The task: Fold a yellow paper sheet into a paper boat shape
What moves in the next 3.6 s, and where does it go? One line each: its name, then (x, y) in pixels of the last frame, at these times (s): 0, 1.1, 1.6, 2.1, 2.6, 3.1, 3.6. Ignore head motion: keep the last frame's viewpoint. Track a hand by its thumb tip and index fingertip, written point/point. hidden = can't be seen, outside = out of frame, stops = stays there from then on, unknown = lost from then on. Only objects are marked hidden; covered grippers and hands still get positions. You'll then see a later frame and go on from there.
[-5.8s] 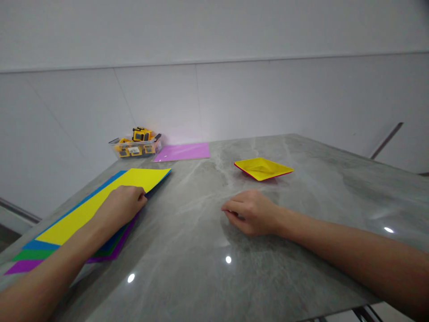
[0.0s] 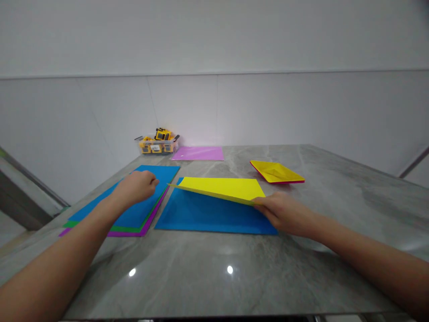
yellow paper sheet: (223, 189) (229, 183) (206, 217) (225, 226) (225, 217) (227, 213) (231, 223)
blue paper sheet: (211, 213) hidden hidden (108, 223) (96, 220) (78, 216) (79, 213)
right hand: (258, 208)/(254, 213) (263, 201)/(269, 210) (261, 190)/(252, 189) (258, 190)/(253, 189) (254, 188)/(246, 179) (252, 187)/(255, 163) (251, 186)/(245, 179)

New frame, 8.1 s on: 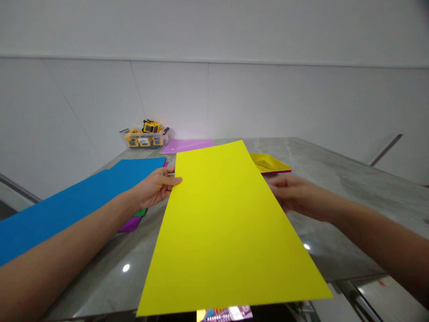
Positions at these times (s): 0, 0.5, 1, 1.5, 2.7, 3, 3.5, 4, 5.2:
yellow paper sheet: (221, 219) (219, 211) (220, 203) (220, 199) (223, 196) (223, 205) (228, 202) (230, 204) (226, 204)
left hand: (183, 182)/(189, 171) (189, 191)/(195, 185) (192, 198)/(197, 190) (192, 197)/(196, 190) (202, 196)/(211, 178) (206, 203)/(215, 187) (205, 205)/(206, 184) (205, 205)/(207, 183) (201, 209)/(205, 190)
right hand: (260, 177)/(256, 190) (239, 180)/(236, 175) (243, 175)/(241, 167) (242, 174)/(240, 167) (230, 200)/(216, 186) (232, 217)/(214, 203) (240, 214)/(222, 196) (236, 204)/(223, 197) (228, 208)/(216, 197)

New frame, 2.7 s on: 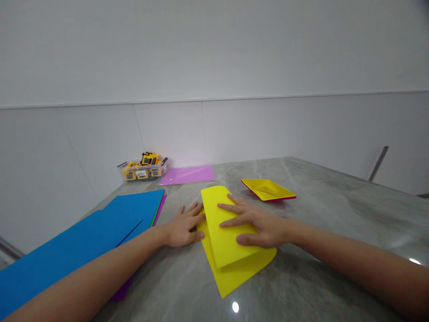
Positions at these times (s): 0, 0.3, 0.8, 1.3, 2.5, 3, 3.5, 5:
yellow paper sheet: (229, 236) (230, 250) (236, 244) (238, 246) (234, 248) (235, 248) (231, 251) (229, 249)
left hand: (205, 237)/(214, 213) (211, 248)/(219, 226) (209, 251)/(209, 221) (210, 251)/(210, 220) (205, 257)/(208, 229) (203, 258)/(208, 229) (200, 245)/(209, 230) (201, 245)/(205, 239)
right hand: (238, 243)/(220, 226) (244, 271)/(220, 250) (252, 261)/(228, 239) (246, 248)/(229, 239) (236, 254)/(221, 239) (238, 254)/(222, 237) (236, 257)/(220, 240) (232, 251)/(221, 231)

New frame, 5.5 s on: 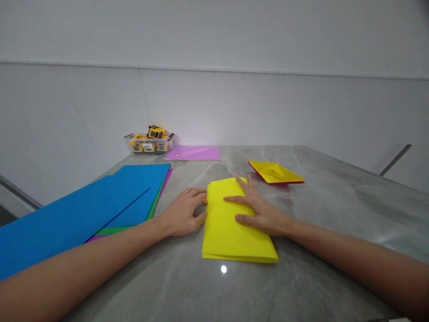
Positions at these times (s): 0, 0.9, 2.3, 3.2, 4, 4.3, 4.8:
yellow paper sheet: (232, 221) (233, 222) (238, 229) (239, 233) (241, 242) stops
left hand: (205, 213)/(209, 208) (204, 215)/(208, 206) (207, 220)/(212, 196) (205, 212)/(208, 195) stops
right hand: (233, 219)/(226, 200) (235, 222)/(224, 204) (238, 229)/(228, 205) (239, 234)/(226, 209) (239, 240)/(225, 211) stops

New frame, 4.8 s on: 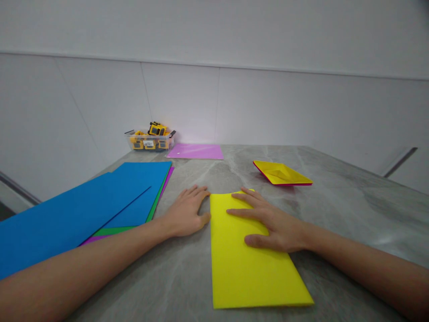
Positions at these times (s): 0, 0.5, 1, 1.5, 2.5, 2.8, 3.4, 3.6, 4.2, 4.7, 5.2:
yellow paper sheet: (247, 247) (248, 242) (254, 234) (252, 237) (250, 256) (248, 257) (247, 256) stops
left hand: (208, 215)/(211, 195) (220, 228)/(222, 205) (222, 199)/(227, 204) (220, 203)/(224, 209) (212, 207)/(218, 206) (213, 207)/(218, 205) (210, 206)/(216, 202) (205, 204)/(215, 200) (204, 203)/(210, 203) (204, 204)/(210, 203) (204, 205)/(210, 196)
right hand: (246, 244)/(229, 213) (248, 202)/(250, 182) (258, 195)/(255, 172) (253, 195)/(255, 171) (273, 316)/(224, 239) outside/(221, 263) outside/(219, 270) outside/(217, 267) outside/(218, 264) outside/(216, 264) outside/(216, 264)

